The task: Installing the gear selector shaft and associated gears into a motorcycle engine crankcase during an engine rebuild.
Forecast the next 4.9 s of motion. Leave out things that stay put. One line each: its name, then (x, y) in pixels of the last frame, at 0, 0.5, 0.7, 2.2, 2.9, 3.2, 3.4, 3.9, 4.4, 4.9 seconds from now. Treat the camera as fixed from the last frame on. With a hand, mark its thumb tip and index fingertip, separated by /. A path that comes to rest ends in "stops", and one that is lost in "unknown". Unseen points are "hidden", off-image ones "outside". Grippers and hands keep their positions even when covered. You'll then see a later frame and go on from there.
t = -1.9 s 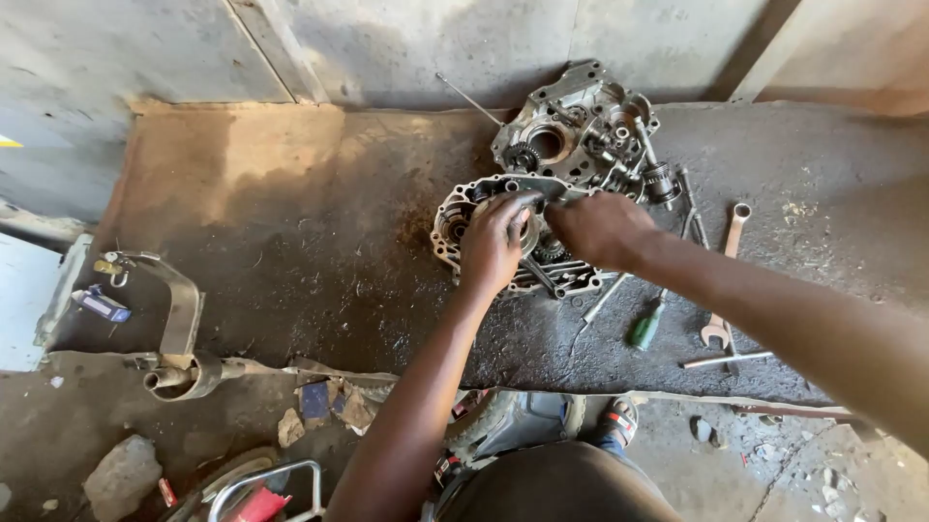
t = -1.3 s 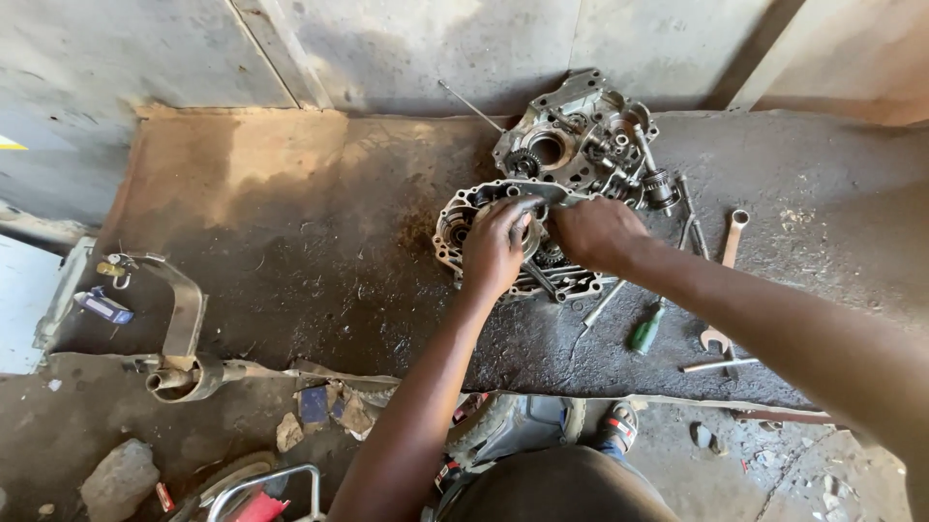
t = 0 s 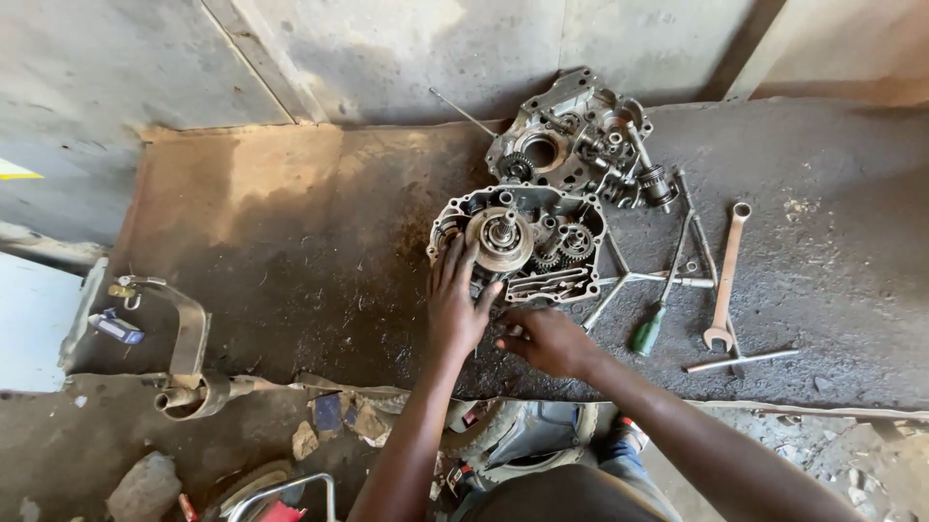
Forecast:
steel shaft with gear and spring: (653, 181) (653, 181) (653, 181) (653, 181) (653, 181) (653, 181) (660, 178) (663, 174) (671, 144) (624, 167)
left hand: (502, 280)/(477, 239) (481, 280)/(472, 238) (469, 250)/(462, 216) (531, 218)/(550, 193) (528, 216)/(542, 199) (532, 215)/(544, 198) (531, 214)/(544, 198) (530, 214)/(545, 200) (528, 213)/(544, 194) (529, 213)/(537, 197)
right hand: (497, 344)/(499, 329) (642, 249)/(641, 238) (648, 184)/(645, 161) (621, 201)/(618, 179) (624, 192)/(612, 162) (667, 172)/(683, 157) (642, 190)/(657, 171) (641, 193)/(654, 173) (688, 135)/(667, 133) (636, 159)/(630, 144)

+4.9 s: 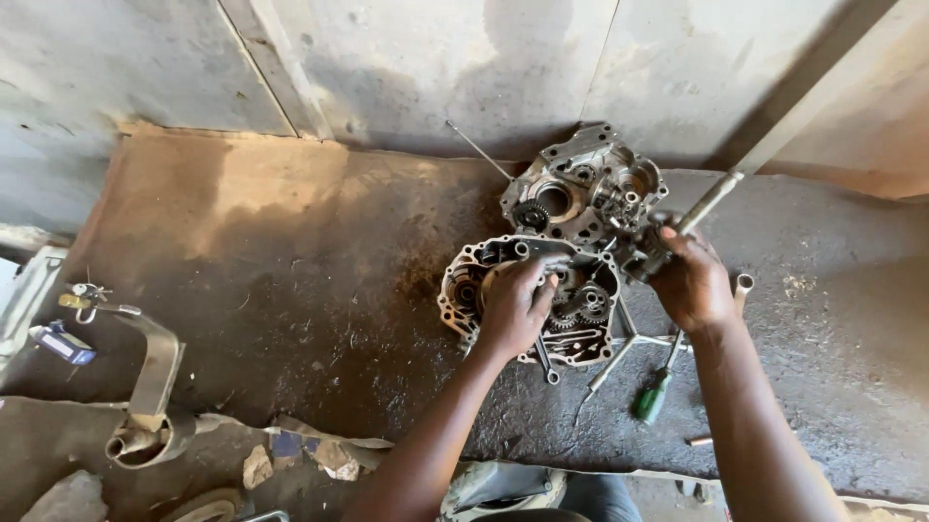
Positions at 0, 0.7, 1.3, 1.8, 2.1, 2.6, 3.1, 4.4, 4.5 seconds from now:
steel shaft with gear and spring: (660, 244) (759, 130) (671, 162) (667, 164) (661, 171) (671, 168) (605, 193) (601, 225) (620, 220)
left hand: (555, 277)/(564, 261) (564, 245)/(574, 235) (563, 206)/(558, 207) (563, 215)/(555, 215) (554, 198)/(544, 217) (576, 206)/(563, 211) (564, 202)/(549, 210) (553, 202)/(543, 211) (561, 202)/(549, 217)
right hand: (664, 231)/(656, 213) (615, 240)/(613, 220) (570, 213)/(565, 196) (577, 237)/(561, 217) (593, 215)/(580, 218) (583, 209)/(580, 216) (626, 340)/(626, 349) (607, 358)/(606, 347) (606, 362)/(606, 351)

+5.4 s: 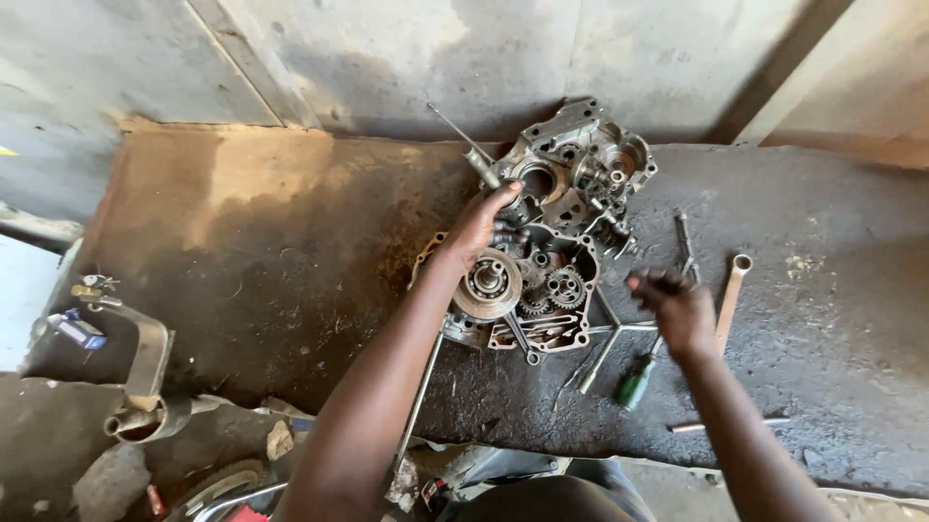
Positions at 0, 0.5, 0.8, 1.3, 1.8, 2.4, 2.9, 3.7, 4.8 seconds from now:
steel shaft with gear and spring: (501, 193) (508, 177) (517, 179) (530, 186) (540, 199) (541, 208) (537, 213) (569, 209) (577, 244)
left hand: (520, 181)/(516, 194) (497, 152)/(524, 167) (501, 158)/(516, 165) (535, 179)/(527, 178) (559, 190)/(551, 192) (559, 209)/(547, 186) (561, 222)/(552, 227) (578, 247)/(555, 230) (548, 255)/(548, 250)
right hand: (625, 287)/(634, 277) (544, 189)/(545, 189) (549, 196)/(548, 191) (545, 198)/(544, 196) (556, 220)/(560, 216) (582, 199)/(578, 185) (594, 202)/(585, 187) (563, 223)/(568, 222) (574, 246)/(566, 238)

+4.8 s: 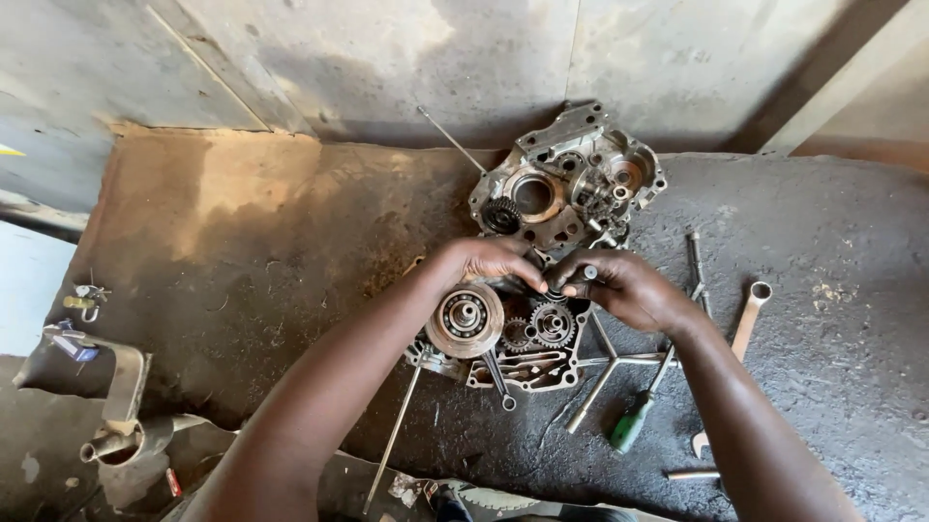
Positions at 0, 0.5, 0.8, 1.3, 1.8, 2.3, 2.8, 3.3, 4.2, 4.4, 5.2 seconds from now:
steel shaft with gear and spring: (569, 280) (559, 279) (558, 279) (561, 280) (561, 275) (565, 271) (551, 274) (553, 278) (556, 285) (558, 284) (587, 237)
left hand: (541, 285)/(543, 276) (547, 292)/(559, 258) (555, 301)/(566, 262) (558, 294)/(568, 253) (545, 286)/(552, 261) (563, 303)/(561, 251) (518, 254)/(521, 233) (518, 255)/(524, 241) (537, 284)/(546, 281) (543, 285)/(550, 285) (523, 233)/(536, 220)
right hand: (560, 292)/(551, 282) (552, 289)/(535, 273) (545, 295)/(539, 284) (548, 299)/(536, 295) (533, 298)/(533, 283) (532, 288)/(538, 280) (535, 291)/(536, 278) (544, 295)/(538, 271) (546, 298)/(548, 284) (547, 296)/(543, 284) (615, 242)/(617, 228)

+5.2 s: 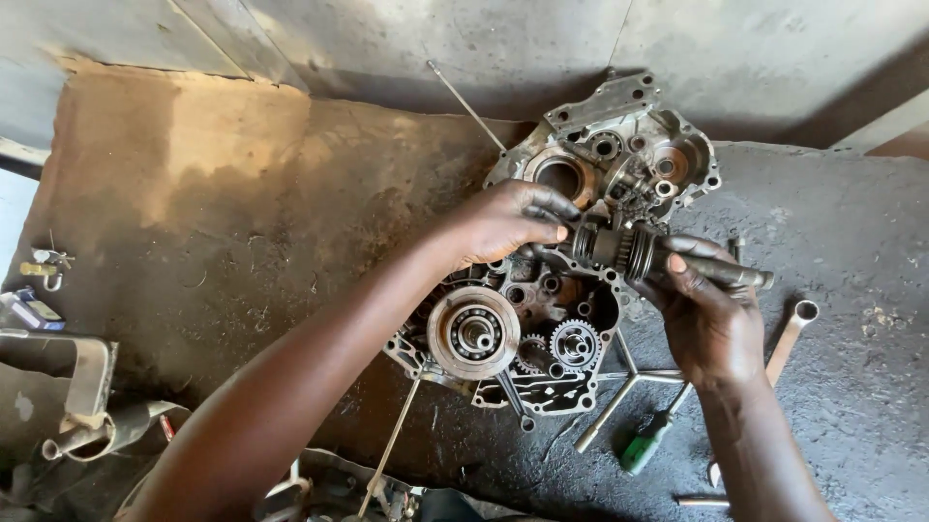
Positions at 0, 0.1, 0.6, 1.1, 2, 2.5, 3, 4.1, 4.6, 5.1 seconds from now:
steel shaft with gear and spring: (639, 254) (637, 251) (634, 279) (663, 292) (707, 323) (619, 276) (603, 278) (599, 305) (560, 309) (587, 306)
left hand: (559, 240)/(575, 223) (559, 244)/(571, 229) (534, 254)/(539, 257) (557, 277)/(548, 281) (550, 292)/(551, 292) (561, 237)/(565, 233) (528, 253)/(536, 250) (619, 235)/(585, 248) (613, 245)/(566, 250) (604, 264)/(561, 260)
right hand: (674, 265)/(679, 248) (673, 261)/(678, 243) (671, 287)/(674, 273) (714, 303)/(704, 295) (751, 340)/(751, 328) (656, 290)/(659, 273) (615, 286)/(621, 270) (579, 308)/(581, 294) (539, 323)/(536, 311) (554, 320)/(555, 305)

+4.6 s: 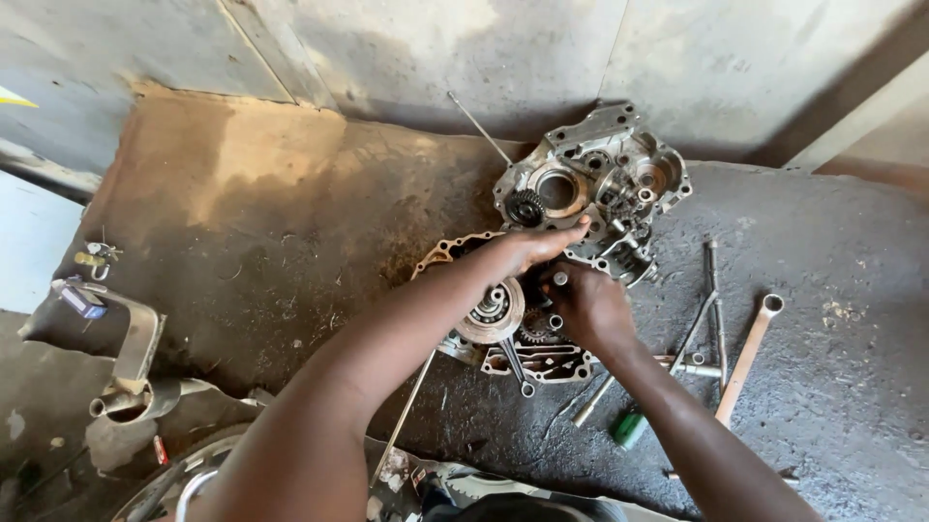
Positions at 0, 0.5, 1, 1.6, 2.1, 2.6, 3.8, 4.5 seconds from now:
steel shaft with gear and spring: (557, 281) (580, 279) (578, 269) (561, 277) (555, 284) (573, 286) (572, 281) (559, 277)
left hand: (599, 215)/(562, 236) (593, 235)/(558, 247) (588, 237)/(568, 240) (582, 231)/(585, 224) (576, 220)/(582, 218) (589, 215)/(585, 222) (596, 276)/(570, 270) (579, 266)/(562, 258)
right hand: (539, 293)/(536, 284) (552, 291)/(553, 281) (557, 286)/(567, 282) (535, 297)/(539, 286) (548, 299)/(540, 290) (560, 294)/(563, 284) (583, 304)/(582, 286) (550, 297)/(548, 280)

